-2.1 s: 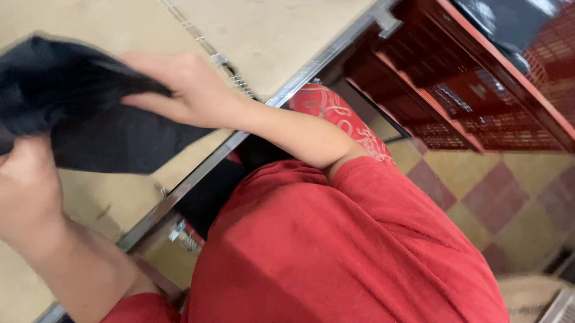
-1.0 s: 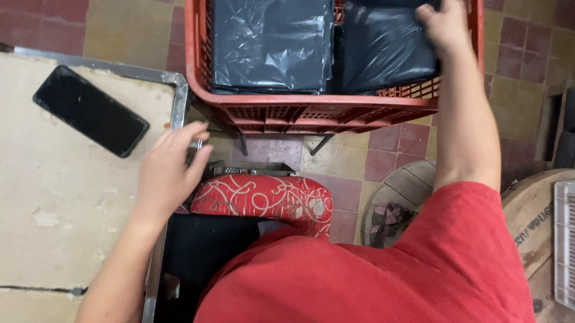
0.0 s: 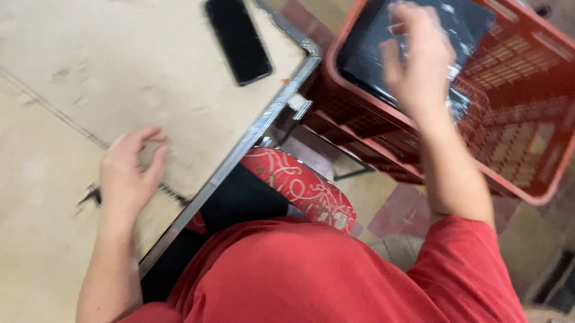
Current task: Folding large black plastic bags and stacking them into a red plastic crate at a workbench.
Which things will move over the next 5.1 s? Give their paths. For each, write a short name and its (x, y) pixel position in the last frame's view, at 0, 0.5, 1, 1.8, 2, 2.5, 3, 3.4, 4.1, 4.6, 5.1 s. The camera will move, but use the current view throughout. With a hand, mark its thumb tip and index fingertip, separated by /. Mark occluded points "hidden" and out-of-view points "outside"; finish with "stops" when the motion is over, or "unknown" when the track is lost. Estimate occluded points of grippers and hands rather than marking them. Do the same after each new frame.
large black plastic bag: hidden hidden hidden hidden hidden hidden hidden hidden outside outside (137, 4)
left hand: (162, 147)/(158, 131) (13, 239)/outside (16, 229)/outside (19, 224)/outside (22, 224)/outside (25, 223)/outside (15, 230)/outside (10, 222)/outside outside outside outside
right hand: (394, 53)/(391, 22) (79, 155)/(54, 130) (76, 172)/(44, 128) (73, 163)/(44, 123) (67, 162)/(36, 122) (65, 163)/(32, 121) (67, 148)/(83, 142) (46, 168)/(36, 133) outside outside (49, 175)/(52, 193)

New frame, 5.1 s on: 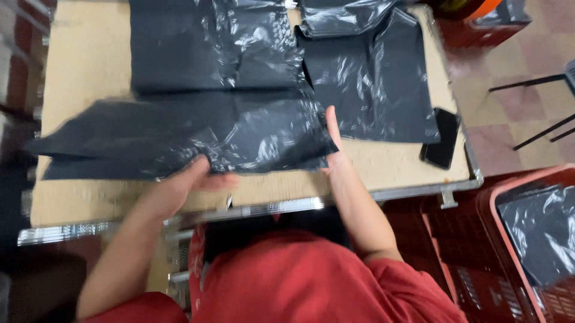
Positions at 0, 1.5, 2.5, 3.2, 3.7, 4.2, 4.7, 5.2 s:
large black plastic bag: (216, 103) (213, 174) (220, 254) (214, 100) (216, 97) (203, 106) (228, 148) (224, 125)
left hand: (204, 163)/(220, 171) (226, 202)/(226, 210) outside (137, 60)/(116, 55) (140, 53)/(118, 42) (162, 179)/(143, 193) (171, 197)/(164, 206) (160, 189)/(153, 181)
right hand: (325, 116)/(305, 123) (295, 144)/(289, 153) (379, 255)/(360, 250) (267, 50)/(272, 48) (264, 36)/(283, 24) (322, 119)/(322, 116) (320, 149)/(323, 143) (319, 132)/(320, 124)

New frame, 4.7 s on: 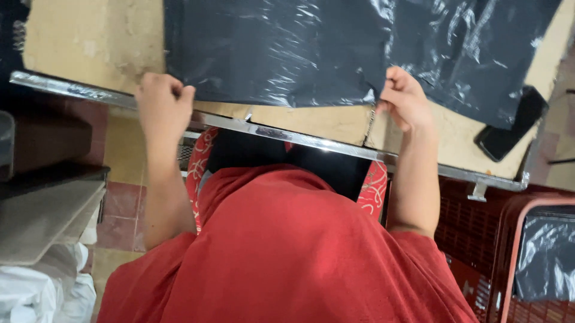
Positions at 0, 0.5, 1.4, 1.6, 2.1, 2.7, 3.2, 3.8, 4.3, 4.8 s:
large black plastic bag: (277, 49) (277, 14) outside (253, 27) (246, 46) (264, 62) (280, 47) (192, 33) stops
large black plastic bag: (472, 54) (472, 54) (472, 54) (472, 54) (472, 54) (472, 54) (472, 54) (423, 37) (436, 31) (487, 46)
left hand: (191, 89)/(182, 97) (182, 75)/(175, 61) outside outside (283, 56)/(285, 20) (234, 143)/(215, 139) (220, 40)/(210, 46) (388, 86)/(410, 47) (398, 91)/(414, 41) (364, 59)/(380, 45)
right hand: (376, 91)/(384, 84) (388, 68)/(394, 58) outside (350, 51)/(352, 58) (267, 42)/(276, 5) (238, 144)/(237, 116) (328, 82)/(319, 87) (497, 53)/(528, 50) (494, 64)/(523, 56) outside

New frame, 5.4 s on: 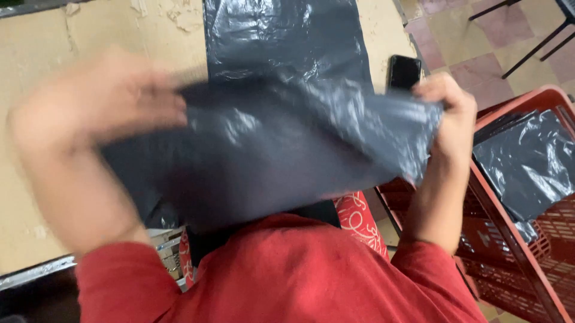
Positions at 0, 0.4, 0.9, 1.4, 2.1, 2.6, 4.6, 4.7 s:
large black plastic bag: (287, 130) (284, 62) (281, 64) (293, 82) (286, 113) (288, 104) (102, 168) (85, 185)
left hand: (180, 117)/(166, 118) (208, 27)/(210, 40) (282, 65)/(271, 42) (225, 28)/(262, 39) (246, 73)/(244, 72) (252, 159)/(237, 131) unknown
right hand: (414, 105)/(420, 105) (342, 19)/(353, 23) (328, 14)/(358, 1) unknown

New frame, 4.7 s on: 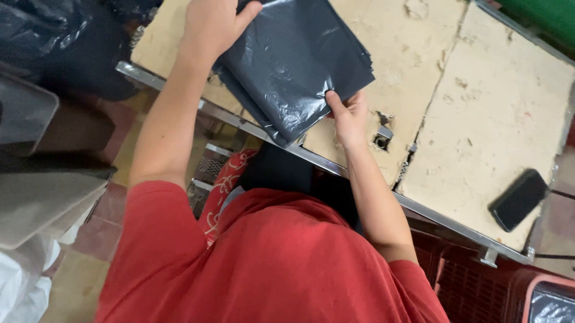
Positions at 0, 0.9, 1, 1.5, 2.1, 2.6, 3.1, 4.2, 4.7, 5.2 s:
large black plastic bag: (265, 112) (287, 66) (289, 73) (357, 112) (527, 206) outside outside outside hidden hidden
large black plastic bag: (295, 63) (290, 63) (285, 73) (333, 103) (536, 202) outside outside outside outside hidden
left hand: (257, 5)/outside (278, 54)/(262, 23) (272, 31)/(252, 16) (308, 72)/(333, 53) (496, 166)/(545, 90) (466, 222)/(473, 221) (436, 190)/(437, 191) (440, 176)/(437, 176) (384, 72)/(383, 74) (370, 46)/(370, 49)
right hand: (330, 91)/(338, 84) (262, 125)/(281, 82) (264, 129)/(281, 86) (348, 108)/(385, 68) (481, 211)/(493, 209) outside outside outside (547, 196)/(567, 187) (432, 84)/(437, 77)

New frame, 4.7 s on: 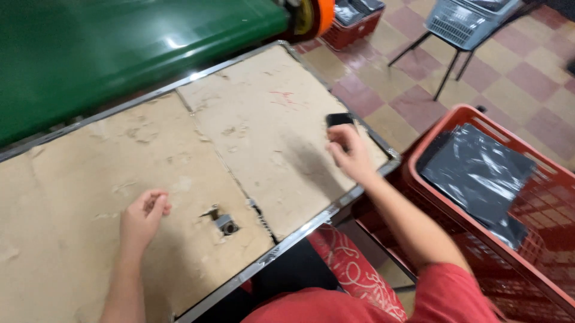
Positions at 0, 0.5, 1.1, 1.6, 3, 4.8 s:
left hand: (164, 199)/(167, 197) (136, 197)/(139, 197) stops
right hand: (330, 144)/(329, 129) (207, 160)/(203, 154) (222, 160)/(211, 157) (223, 162)/(211, 163) (218, 161)/(208, 161) (228, 156)/(216, 156)

